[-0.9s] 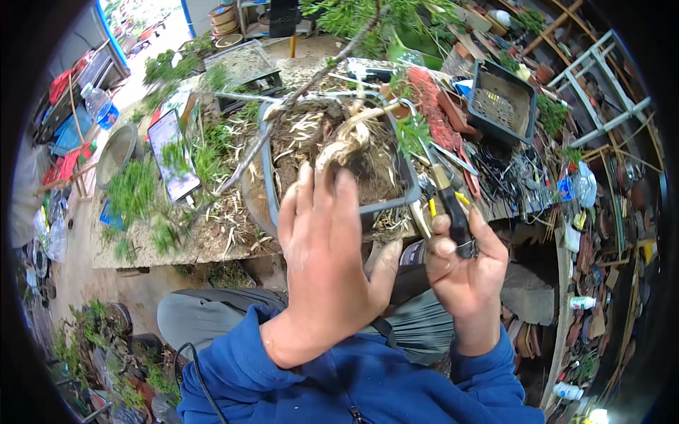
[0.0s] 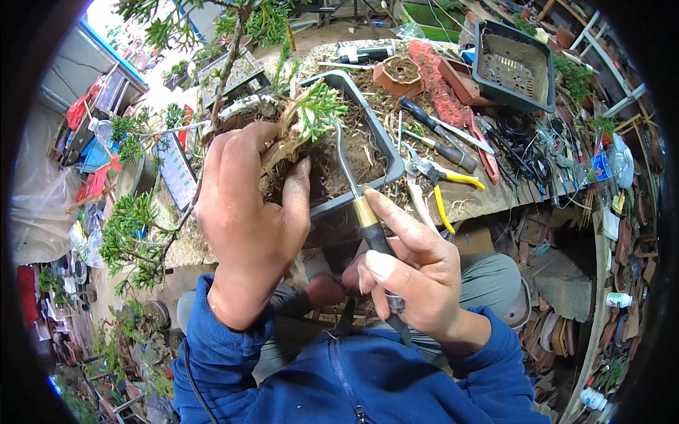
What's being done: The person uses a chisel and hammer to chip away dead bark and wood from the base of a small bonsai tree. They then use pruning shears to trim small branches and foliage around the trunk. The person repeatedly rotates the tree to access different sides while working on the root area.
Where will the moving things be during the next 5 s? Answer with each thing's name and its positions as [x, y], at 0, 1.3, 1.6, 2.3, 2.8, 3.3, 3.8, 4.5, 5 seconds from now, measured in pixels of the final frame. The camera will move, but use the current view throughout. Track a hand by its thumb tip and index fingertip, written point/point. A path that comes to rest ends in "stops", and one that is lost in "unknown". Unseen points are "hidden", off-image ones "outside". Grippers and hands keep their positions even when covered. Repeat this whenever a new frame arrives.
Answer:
juniper bonsai tree: [278, 132] [268, 138] [262, 126] [248, 125] [260, 101] [265, 99] [256, 103] [231, 98] [242, 96]
gray square plastic pot: [331, 154] [315, 158] [304, 159] [280, 164] [291, 144] [284, 148] [279, 156] [275, 145] [302, 133]
black-handled curved chisel: [368, 223] [453, 225] [461, 221] [451, 162] [429, 154] [430, 150] [432, 145] stops
round turntable: hidden [320, 207] [314, 205] [311, 187] [307, 193] [305, 194] [306, 191] [300, 192] [301, 195]
left hand: [288, 162]/[273, 127] [279, 156]/[251, 128] [249, 140]/[244, 131] [218, 145]/[207, 112] [198, 78]/[214, 66] [221, 68]/[234, 65] [232, 116]/[238, 80] [205, 74]/[219, 62] [206, 58]/[250, 48]
right hand: [374, 261]/[368, 196] [441, 257]/[455, 207] [448, 251]/[449, 210] [452, 179]/[456, 156] [429, 155]/[427, 130] [303, 106]/[301, 98] [316, 139]/[316, 139] [334, 168]/[322, 141] [286, 225]/[264, 194]

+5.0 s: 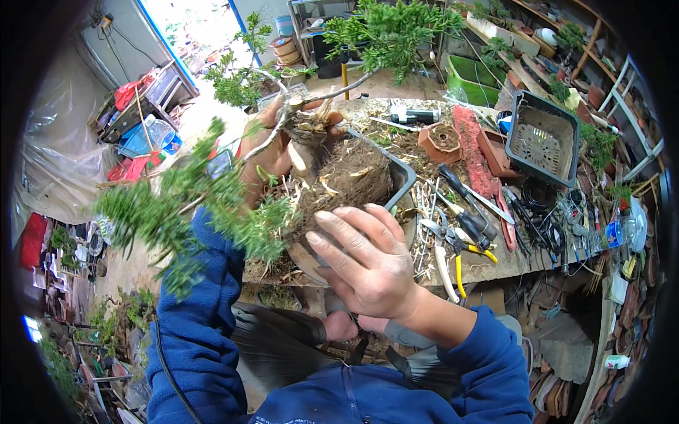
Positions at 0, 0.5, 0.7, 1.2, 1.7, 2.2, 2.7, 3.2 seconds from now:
juniper bonsai tree: [306, 143] [324, 148] [324, 155] [313, 159] [330, 157] [329, 149] stops
gray square plastic pot: [355, 191] [354, 202] stops
left hand: [275, 97]/[317, 98] [290, 96]/[344, 105] [304, 105]/[344, 114] [289, 202]/[269, 172] [332, 167]/[326, 147] [241, 168]/[234, 146] [227, 211]/[213, 205] [232, 206]/[216, 202]
right hand: [328, 265]/[316, 237] [345, 276]/[333, 250] [359, 297]/[354, 282] [476, 235]/[483, 229] [472, 198]/[477, 191] [517, 166]/[510, 158] [490, 188]/[481, 182] [487, 196]/[469, 182]

